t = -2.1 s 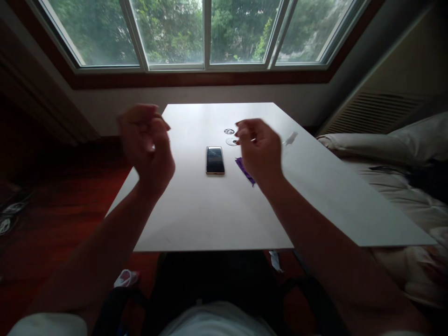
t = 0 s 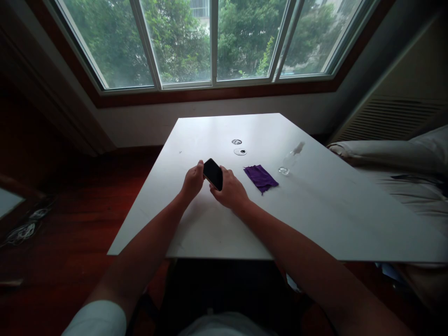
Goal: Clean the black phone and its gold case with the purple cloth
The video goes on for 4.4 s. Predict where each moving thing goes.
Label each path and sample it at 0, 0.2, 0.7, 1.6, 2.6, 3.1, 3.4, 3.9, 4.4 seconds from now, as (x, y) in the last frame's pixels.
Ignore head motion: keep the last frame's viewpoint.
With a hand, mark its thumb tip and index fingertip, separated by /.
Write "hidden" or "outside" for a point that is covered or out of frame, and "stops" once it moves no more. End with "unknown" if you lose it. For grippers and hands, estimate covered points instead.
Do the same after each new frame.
black phone: (213, 174) (214, 173) (217, 173) (215, 175) (215, 179) (218, 180) (241, 164) (249, 177) (246, 180)
gold phone case: (211, 177) (213, 177) (216, 176) (214, 179) (212, 183) (211, 182) (216, 190) (202, 183) (201, 178)
left hand: (202, 160)/(204, 177) (202, 160)/(203, 177) (204, 159)/(205, 179) (204, 161)/(204, 175) (207, 163)/(205, 176) (213, 167)/(214, 182) (209, 170)/(206, 183) (190, 166)/(188, 163) (225, 185)/(221, 186)
right hand: (214, 185)/(220, 166) (215, 187)/(219, 166) (217, 188)/(216, 168) (220, 189)/(218, 164) (214, 193)/(214, 166) (208, 191)/(214, 171) (231, 166)/(237, 155) (269, 154)/(252, 157) (264, 154)/(250, 161)

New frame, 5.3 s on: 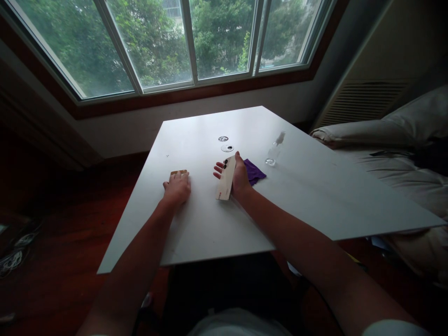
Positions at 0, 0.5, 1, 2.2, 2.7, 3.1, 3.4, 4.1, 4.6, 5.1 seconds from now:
black phone: (226, 178) (221, 180) (206, 179) (203, 178) (202, 180) (207, 180) (211, 181) stops
left hand: (189, 180)/(188, 173) (218, 180)/(215, 183) unknown
right hand: (238, 153)/(226, 159) (233, 156)/(217, 162) (221, 154)/(210, 162) (210, 177)/(209, 176) (211, 180)/(211, 177) (217, 174)/(220, 168) (218, 174)/(222, 170) (265, 148)/(287, 143) (269, 152)/(278, 147) (269, 145)/(295, 140)

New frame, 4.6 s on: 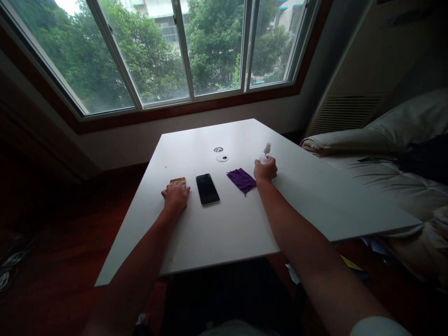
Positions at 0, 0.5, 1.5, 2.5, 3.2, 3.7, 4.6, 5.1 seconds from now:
purple cloth: (242, 180) (242, 180) (234, 180) (214, 178) (203, 188) (194, 183) (193, 181) (199, 184)
clear spray bottle: (265, 159) (252, 161) stops
small clear bottle cap: (268, 147) (258, 148) stops
left hand: (189, 186)/(186, 183) (212, 201)/(209, 187) (208, 196)/(208, 186) (206, 190)/(207, 179) (205, 190)/(206, 175) (191, 182)/(198, 169) (191, 180)/(199, 167) (195, 181)/(202, 170)
right hand: (259, 161)/(267, 157) (258, 155)/(280, 150) (238, 170)/(238, 167) (215, 172)/(217, 163) (207, 173)/(208, 172) (200, 178)/(201, 188) (202, 178)/(201, 193) (200, 180)/(199, 179)

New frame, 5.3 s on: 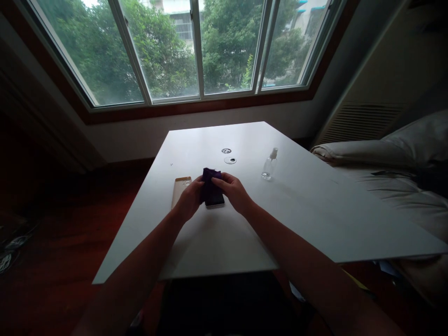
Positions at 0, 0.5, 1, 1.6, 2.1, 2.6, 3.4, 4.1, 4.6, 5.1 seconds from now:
purple cloth: (211, 185) (211, 186) (215, 188) (204, 188) (198, 185) stops
clear spray bottle: (270, 166) (270, 166) (270, 166) (270, 166) (270, 164) (265, 164) (225, 177) (215, 186) (213, 188) (218, 185)
small clear bottle cap: (274, 152) (274, 152) (274, 152) (274, 152) (274, 152) (269, 152) (215, 171) (206, 183) hidden hidden
left hand: (205, 181)/(213, 174) (205, 178)/(203, 178) (204, 176)/(211, 185) (207, 180)/(209, 179) (197, 176)/(195, 176) (196, 176)/(194, 176) (198, 175)/(197, 174) (203, 179)/(195, 177) (207, 180)/(200, 179) (208, 182)/(200, 182)
right hand: (214, 180)/(213, 180) (215, 179)/(217, 177) (218, 176)/(221, 171) (231, 168)/(232, 165) (262, 167)/(277, 161) (259, 165)/(269, 161) (220, 179)/(223, 168) (211, 189)/(211, 181) (210, 189)/(205, 184) (210, 189)/(207, 187)

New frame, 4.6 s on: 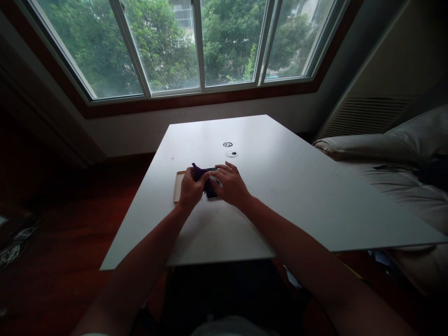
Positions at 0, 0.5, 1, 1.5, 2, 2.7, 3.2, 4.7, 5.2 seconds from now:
clear spray bottle: (216, 180) (220, 178) (225, 175) (230, 172) (235, 174) (242, 174) stops
small clear bottle cap: hidden hidden hidden (213, 174) (213, 174) (234, 164) (250, 157) (261, 162) (249, 168)
left hand: (210, 173)/(203, 172) (211, 174)/(203, 174) (210, 173)/(203, 175) (198, 168)/(197, 171) (193, 168)/(192, 170) stops
right hand: (213, 181)/(208, 176) (213, 181)/(209, 179) (212, 181)/(208, 173) (223, 170)/(224, 168) (226, 173)/(230, 171) (221, 172)/(218, 171) (250, 159)/(247, 156) (256, 156)/(256, 155) (250, 166)/(248, 158)

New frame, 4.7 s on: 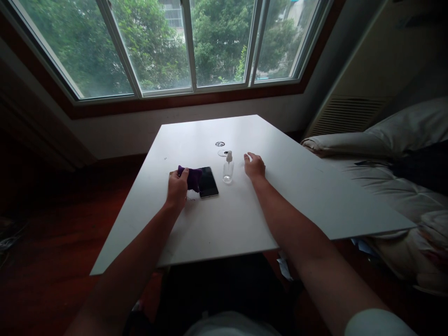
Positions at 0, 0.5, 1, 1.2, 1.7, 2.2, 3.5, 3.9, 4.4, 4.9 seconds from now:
clear spray bottle: (228, 170) (228, 170) (228, 170) (225, 166) (219, 167) (203, 178) (205, 176) (207, 176) stops
small clear bottle cap: (249, 159) (237, 165) stops
left hand: (187, 168)/(186, 170) (187, 168)/(185, 169) (187, 167)/(186, 168) (186, 166)/(185, 167) (182, 168)/(183, 166) (193, 170)/(197, 169) (184, 166)/(191, 162) (178, 166)/(185, 162) (184, 167)/(191, 162) (178, 165)/(184, 161)
right hand: (246, 154)/(247, 153) (241, 164)/(239, 157) (235, 154)/(237, 146) (219, 163)/(225, 150) (219, 167)/(223, 148) (206, 181)/(201, 162) (209, 178)/(203, 163) (211, 177)/(205, 163) stops

